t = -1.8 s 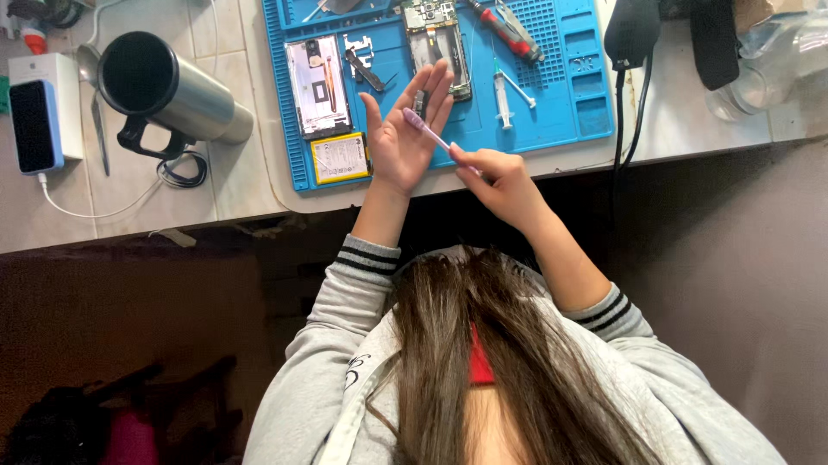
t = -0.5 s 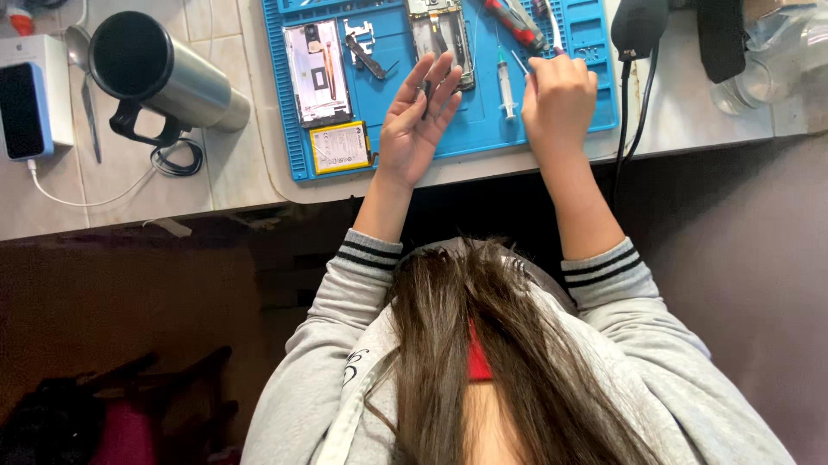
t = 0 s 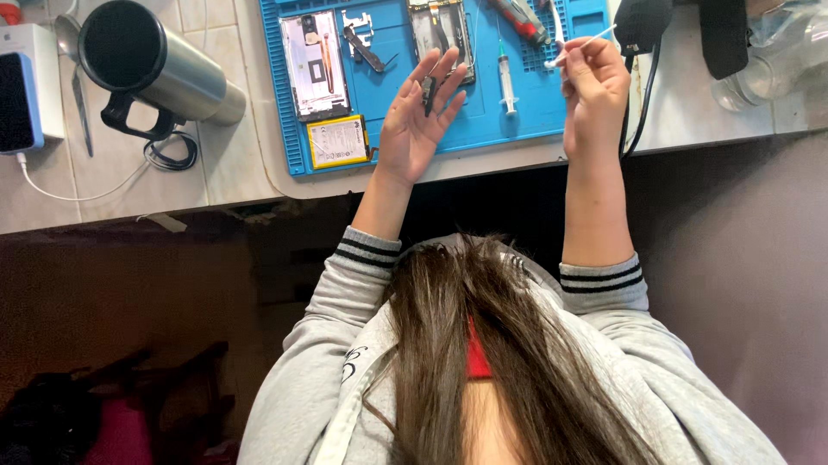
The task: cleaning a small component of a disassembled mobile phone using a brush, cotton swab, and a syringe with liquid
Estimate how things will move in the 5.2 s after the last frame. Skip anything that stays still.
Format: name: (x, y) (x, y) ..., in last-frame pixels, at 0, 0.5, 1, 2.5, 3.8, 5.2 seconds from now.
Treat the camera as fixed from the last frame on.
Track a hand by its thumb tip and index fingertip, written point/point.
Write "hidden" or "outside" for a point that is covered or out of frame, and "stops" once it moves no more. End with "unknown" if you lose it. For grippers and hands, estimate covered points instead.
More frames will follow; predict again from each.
white cotton swab: (582, 45) (494, 85) (467, 95) (465, 90) (470, 84) (461, 89)
right hand: (569, 49)/(565, 52) (484, 87)/(488, 85) (468, 95)/(470, 100) (469, 94)/(472, 104) (475, 89)/(479, 96) (469, 92)/(469, 96)

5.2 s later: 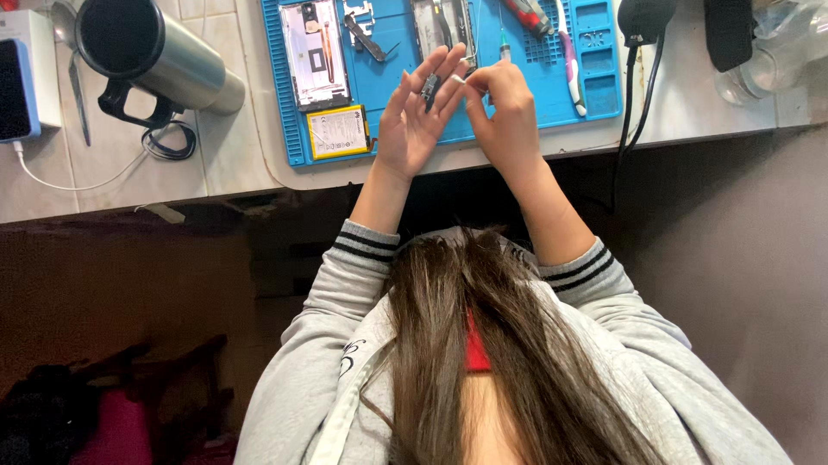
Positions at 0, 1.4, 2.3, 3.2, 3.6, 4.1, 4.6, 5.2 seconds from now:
white cotton swab: (463, 81) (445, 85) (445, 90) (435, 99) (435, 102) (438, 100) (431, 112) (440, 93)
right hand: (471, 84)/(472, 89) (454, 88)/(452, 91) (452, 97)/(451, 98) (443, 97)/(442, 102) (444, 101)/(443, 108) (444, 102)/(446, 109) (438, 113)/(442, 116) (447, 97)/(446, 102)

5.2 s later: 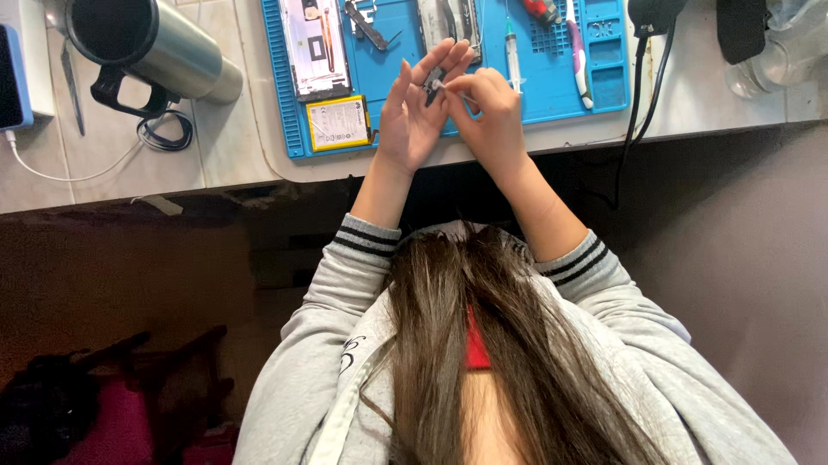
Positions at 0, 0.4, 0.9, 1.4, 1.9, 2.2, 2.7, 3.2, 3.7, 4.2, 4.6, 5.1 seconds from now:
white cotton swab: (444, 85) (444, 83) (451, 79) (447, 82) (472, 74) (480, 61) (476, 58) (473, 58) (470, 61) (467, 65) (459, 76) (460, 73)
left hand: (405, 63)/(450, 43) (406, 63)/(452, 43) (410, 63)/(456, 44) (415, 65)/(461, 48) (411, 62)/(459, 49) (395, 59)/(461, 48) (389, 57)/(462, 50) stops
right hand: (451, 88)/(450, 94) (450, 87)/(448, 92) (458, 83)/(454, 85) (455, 84)/(453, 86) (479, 70)/(471, 62) (482, 66)/(490, 66) (492, 37)/(486, 24) (480, 34)/(488, 22) (479, 33)/(487, 24) (479, 36)/(488, 30) (471, 49)/(479, 42) (467, 51)/(476, 45)

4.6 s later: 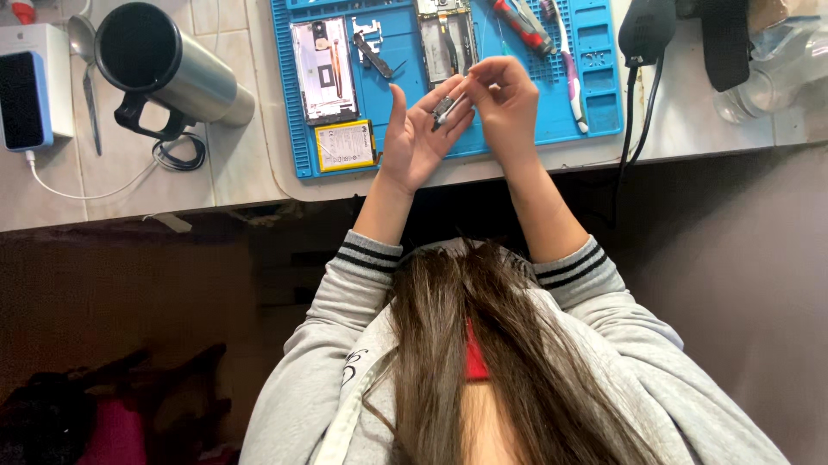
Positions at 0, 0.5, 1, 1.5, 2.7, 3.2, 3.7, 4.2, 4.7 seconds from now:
small dark phone circuit board: (441, 111) (441, 112) (445, 111) (443, 113) (439, 115) (441, 115) (437, 126) stops
right hand: (468, 76)/(476, 70) (465, 78)/(474, 72) (464, 86)/(471, 80) (480, 78)/(486, 73) (482, 72)/(490, 62) (471, 80)/(477, 60) (481, 76)/(489, 63) (473, 83)/(479, 73) (481, 88)/(486, 78)

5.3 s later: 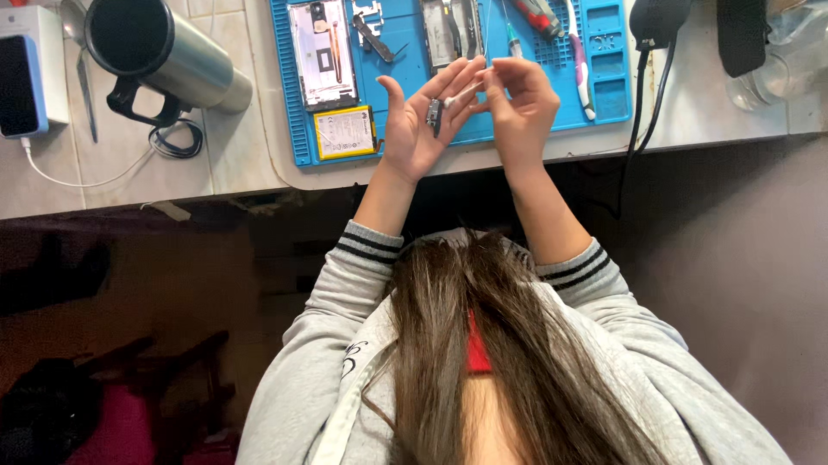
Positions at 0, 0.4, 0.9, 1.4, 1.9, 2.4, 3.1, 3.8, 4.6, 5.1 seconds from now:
white cotton swab: (471, 88) (467, 87) (453, 101) (464, 94) (454, 113) (475, 71) (509, 67) (513, 71) (489, 57) (493, 53)
small dark phone circuit board: (435, 116) (441, 111) (442, 110) (441, 111) (439, 108) (460, 57) (447, 56) (447, 34) (460, 84) (459, 84)
left hand: (380, 74)/(464, 61) (383, 72)/(467, 59) (387, 75)/(468, 61) (385, 73)/(467, 59) (384, 72)/(467, 58) (387, 74)/(469, 66) (445, 54)/(447, 42) (445, 50)/(441, 51) (426, 64)/(461, 63) (451, 93)/(469, 71)
right hand: (481, 77)/(485, 67) (484, 73)/(489, 64) (464, 84)/(468, 77) (483, 74)/(490, 62) (459, 95)/(464, 88) (488, 63)/(496, 53) (534, 54)/(538, 50) (537, 57)/(542, 53) (504, 47)/(509, 33) (513, 44)/(517, 28)

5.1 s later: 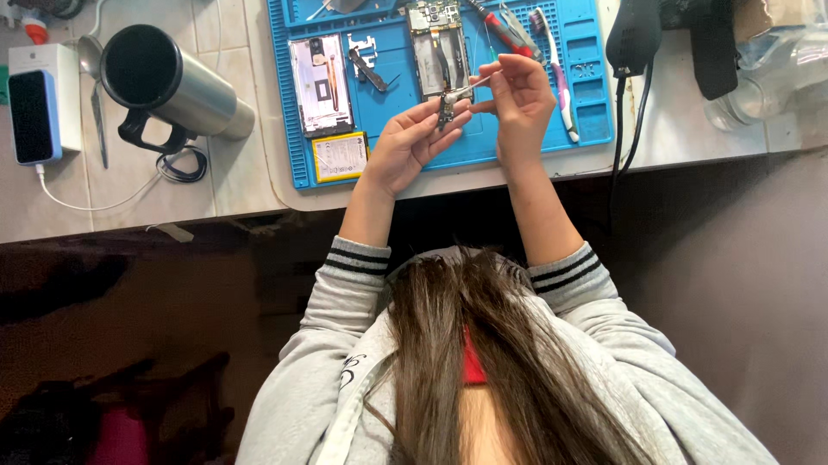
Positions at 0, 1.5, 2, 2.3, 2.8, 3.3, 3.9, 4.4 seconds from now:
white cotton swab: (476, 83) (476, 86) (469, 88) (466, 92) (468, 99) (466, 101) (468, 93) (469, 91)
right hand: (494, 74)/(497, 60) (496, 79)/(498, 67) (490, 91)/(488, 79) (488, 92)/(484, 80) (480, 97)/(475, 86) (468, 97)/(465, 91) (479, 94)/(485, 84) (479, 93)/(480, 81)

